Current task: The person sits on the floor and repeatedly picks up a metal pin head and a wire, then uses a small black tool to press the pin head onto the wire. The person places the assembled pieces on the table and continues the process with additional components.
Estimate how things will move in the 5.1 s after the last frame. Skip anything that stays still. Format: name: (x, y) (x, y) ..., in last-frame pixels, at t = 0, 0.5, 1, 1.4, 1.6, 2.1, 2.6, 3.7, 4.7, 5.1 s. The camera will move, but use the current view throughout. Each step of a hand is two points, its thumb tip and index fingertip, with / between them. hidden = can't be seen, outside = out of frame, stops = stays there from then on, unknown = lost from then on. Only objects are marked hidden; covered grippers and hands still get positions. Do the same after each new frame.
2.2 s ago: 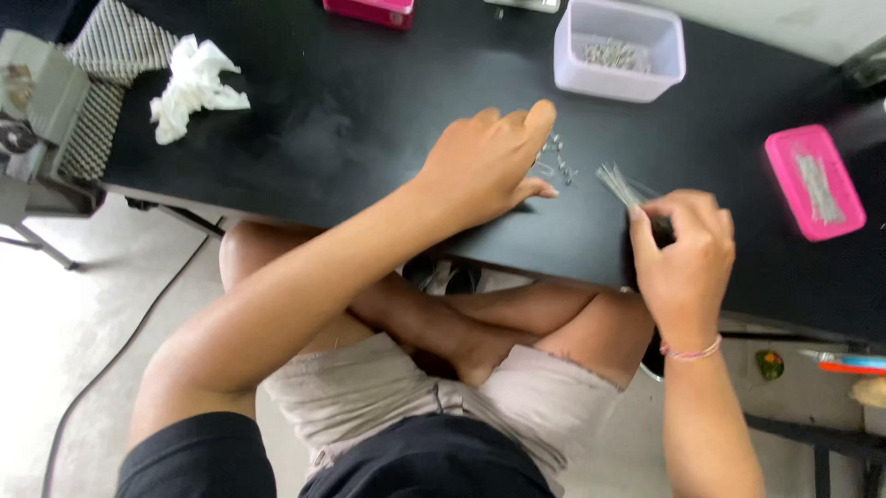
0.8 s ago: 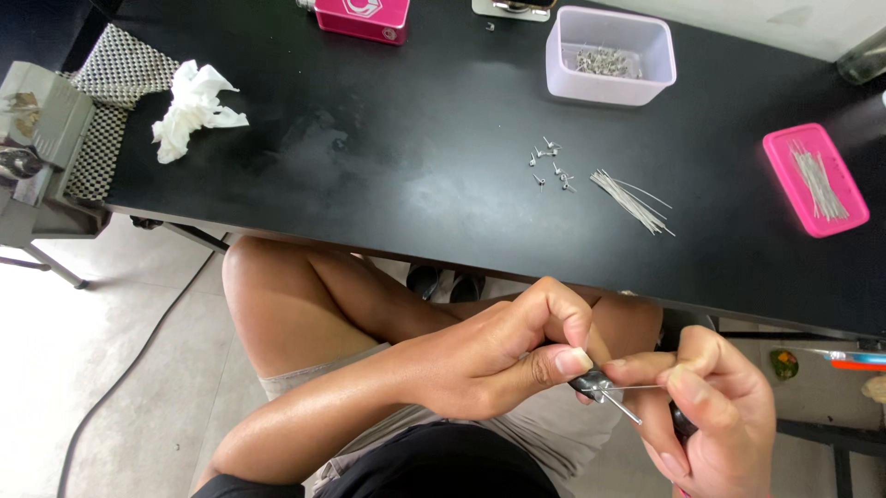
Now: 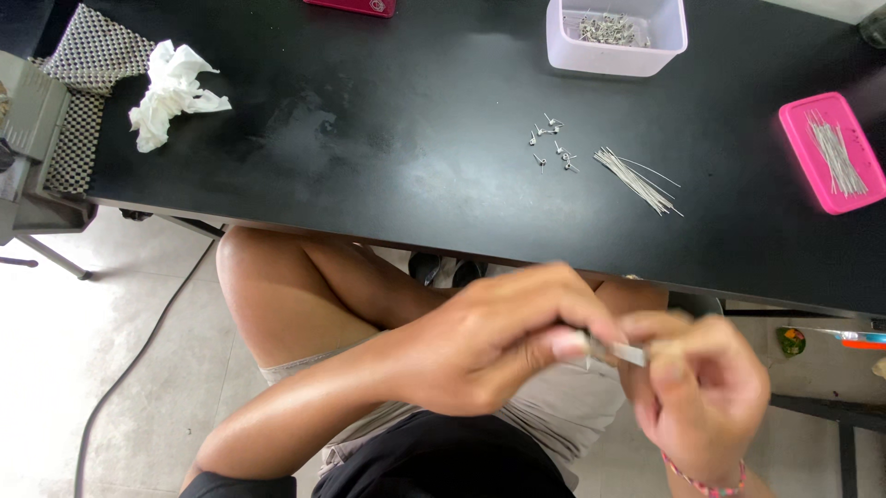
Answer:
black coiling tool with metal rod: (595, 344) (574, 305) (575, 312) (562, 302) (552, 287) hidden hidden (533, 277) (553, 295) (536, 288)
black winding cap: (670, 355) (662, 324) (630, 325) (618, 323) (622, 323) (625, 323) (625, 340) (618, 339) (621, 327) (631, 355)
thin silver wire piece: (627, 353) (615, 264) (606, 266) (616, 275) (620, 279) (629, 288) hidden hidden (596, 328) hidden
left hand: (575, 345)/(616, 340) (590, 321)/(605, 302) (587, 327)/(614, 296) (579, 301)/(593, 279) (580, 292)/(564, 309) (572, 278)/(560, 307) (563, 286)/(557, 313) (593, 301)/(563, 313) (565, 291)/(561, 305) (580, 299)/(578, 315)
right hand: (662, 355)/(665, 370) (649, 342)/(672, 303) (610, 342)/(644, 312) (625, 289)/(643, 335) (604, 273)/(647, 339) (618, 336)/(636, 318) (646, 289)/(619, 261) (644, 303)/(653, 264) (594, 342)/(623, 346) (654, 305)/(617, 282)

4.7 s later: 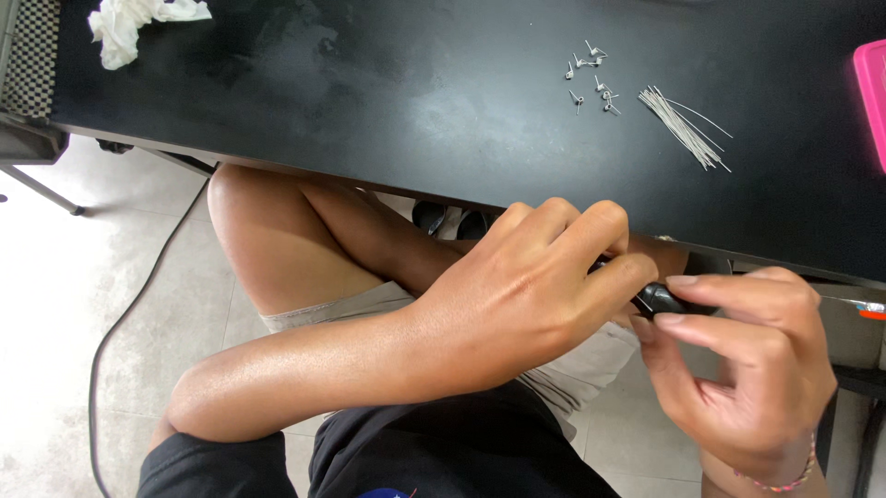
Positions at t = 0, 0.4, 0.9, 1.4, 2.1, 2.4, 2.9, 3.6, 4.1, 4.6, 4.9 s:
black coiling tool with metal rod: (601, 263) (589, 256) (584, 256) (582, 263) (579, 274) (577, 280) (580, 168) (616, 81) (665, 228) (675, 339) (682, 328)
black winding cap: (670, 302) (678, 334) (667, 332) (649, 302) (682, 332) (696, 332) (742, 191) (743, 182) hidden hidden hidden
thin silver wire piece: (645, 303) hidden hidden hidden hidden (676, 330) hidden hidden hidden hidden hidden
thin silver wire piece: hidden hidden hidden hidden hidden hidden hidden (688, 117) (703, 240) (707, 352) (711, 349)
left hand: (616, 259)/(610, 275) (647, 274)/(637, 291) (637, 263)/(661, 274) (603, 248)/(630, 254) (651, 288)/(699, 267) (689, 400)/(706, 339) (574, 197)/(576, 155) (644, 130)/(646, 67) (654, 233)/(649, 213) (662, 310)/(656, 299) (665, 331)/(674, 307)
right hand: (634, 315)/(672, 324) (718, 280)/(668, 249) (694, 309)/(655, 230) (636, 326)/(662, 313) (723, 281)/(651, 235) (741, 288)/(640, 249) (725, 169)/(706, 154) (710, 137)/(708, 155) (767, 281)/(758, 289) (755, 368)/(745, 357) (743, 370)/(740, 362)

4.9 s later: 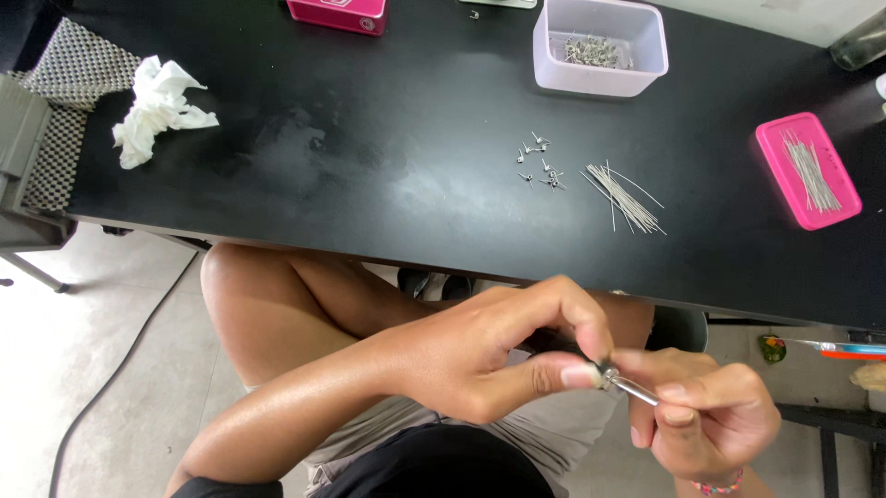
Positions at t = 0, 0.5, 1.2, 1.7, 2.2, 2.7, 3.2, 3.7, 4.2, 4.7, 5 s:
black coiling tool with metal rod: (598, 369) (571, 309) (576, 331) (570, 326) (565, 298) (555, 301) (544, 305) (559, 320) (539, 311) (547, 319) (541, 314)
black winding cap: hidden (645, 298) (658, 349) (620, 346) (617, 325) (605, 333) (634, 365) (623, 351) (629, 372) (625, 360) (616, 345)
thin silver wire piece: (637, 387) (617, 271) (611, 285) hidden hidden hidden hidden (618, 333) (611, 350) (605, 367) hidden
left hand: (585, 372)/(592, 352) (572, 320)/(610, 299) (586, 344)/(600, 327) (609, 342)/(581, 331) (555, 276)/(560, 312) (573, 303)/(599, 295) (607, 315)/(574, 333) (556, 298)/(561, 325) (563, 304)/(572, 341) (558, 304)/(570, 330) (588, 324)/(566, 318)
right hand: (675, 407)/(674, 399) (659, 298)/(664, 265) (647, 356)/(669, 343) (629, 305)/(669, 356) (644, 342)/(617, 290) (594, 348)/(619, 346) (662, 338)/(631, 295) (597, 352)/(622, 315) (658, 335)/(626, 316) (644, 384)/(614, 297) (601, 349)/(625, 332)

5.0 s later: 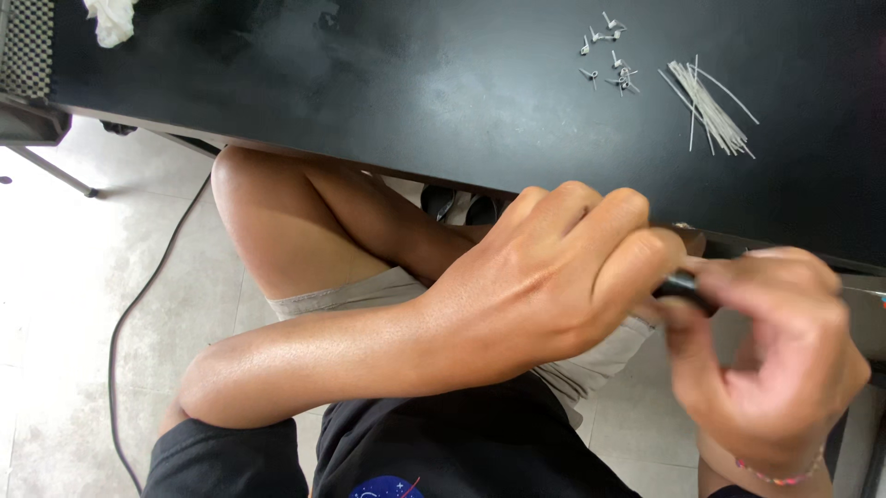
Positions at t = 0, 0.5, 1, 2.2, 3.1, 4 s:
black coiling tool with metal rod: (609, 249) (597, 238) (607, 250) (627, 256) (630, 46) (694, 238)
black winding cap: (685, 289) (714, 309) (669, 289) (756, 289) (769, 142) hidden
thin silver wire piece: hidden hidden hidden hidden (723, 80) (725, 271)
left hand: (674, 266)/(642, 256) (626, 242)/(625, 285) (597, 230)/(609, 262) (638, 302)/(659, 216) (649, 91)/(640, 41) (689, 195)/(680, 203)
right hand: (666, 293)/(700, 275) (690, 291)/(691, 235) (644, 299)/(658, 295) (775, 300)/(731, 259) (751, 96)/(747, 114) (788, 295)/(757, 275)

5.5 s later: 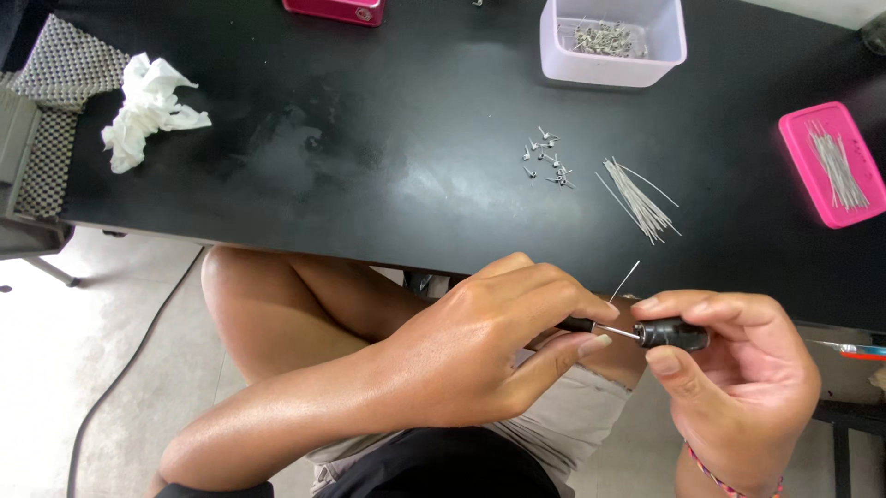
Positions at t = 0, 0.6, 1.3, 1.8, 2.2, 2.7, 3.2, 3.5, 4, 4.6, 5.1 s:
black coiling tool with metal rod: (577, 325) (602, 333) (551, 298) (553, 303) (554, 308) (568, 321) (543, 311) (541, 316) (553, 320) (531, 316) (552, 320)
black winding cap: (673, 335) (646, 336) (645, 342) (632, 337) (637, 368) (636, 349) (636, 371) (648, 369) (619, 350) (636, 368) (632, 354)
thin silver wire piece: (624, 281) (619, 267) (590, 378) hidden hidden hidden (641, 340) hidden hidden hidden hidden
left hand: (592, 342)/(614, 322) (592, 343)/(619, 317) (566, 283)/(572, 317) (594, 307)/(591, 307) (605, 315)/(587, 342) (557, 302)/(584, 325) (650, 376)/(581, 346) (561, 314)/(564, 360) (566, 318)/(568, 330) (574, 322)/(565, 354) (552, 313)/(571, 326)
right hand: (652, 359)/(694, 318) (627, 356)/(666, 317) (619, 332)/(635, 335) (618, 341)/(662, 309) (662, 331)/(630, 298) (646, 357)/(632, 299) (669, 324)/(629, 290) (627, 354)/(629, 309) (608, 366)/(619, 367) (631, 375)/(621, 315) (614, 359)/(623, 318)

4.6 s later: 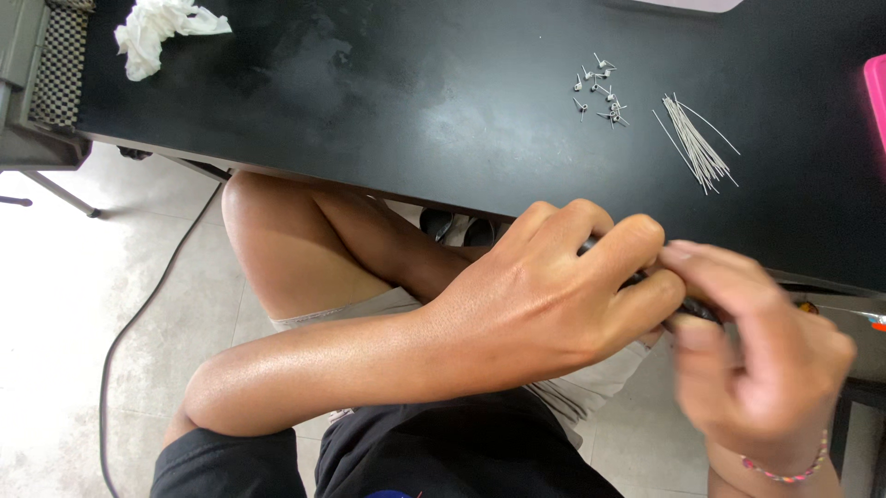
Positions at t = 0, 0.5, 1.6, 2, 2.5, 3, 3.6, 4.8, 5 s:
black coiling tool with metal rod: (590, 248) (609, 255) (600, 278) (593, 195) (576, 98) (670, 137) (668, 329) (648, 286) (643, 289)
black winding cap: (695, 313) (689, 299) (712, 330) (765, 199) (725, 177) (758, 272) hidden (738, 303) (722, 306)
thin silver wire piece: hidden hidden hidden hidden (697, 122) (692, 211) (692, 331) (714, 241) (706, 245)
left hand: (641, 254)/(625, 289) (608, 248)/(631, 262) (716, 323)/(721, 340) (610, 232)/(599, 180) (600, 114)/(569, 82) (675, 182)/(659, 185) (657, 295)/(639, 293) (673, 317)/(692, 281) (666, 313)/(692, 294)
right hand: (692, 318)/(681, 257) (668, 304)/(683, 260) (747, 258)/(634, 250) (739, 216)/(749, 188) (720, 141)/(722, 150) (750, 221)/(717, 238) (746, 350)/(730, 343) (735, 318)/(762, 273) (736, 310)/(733, 294)

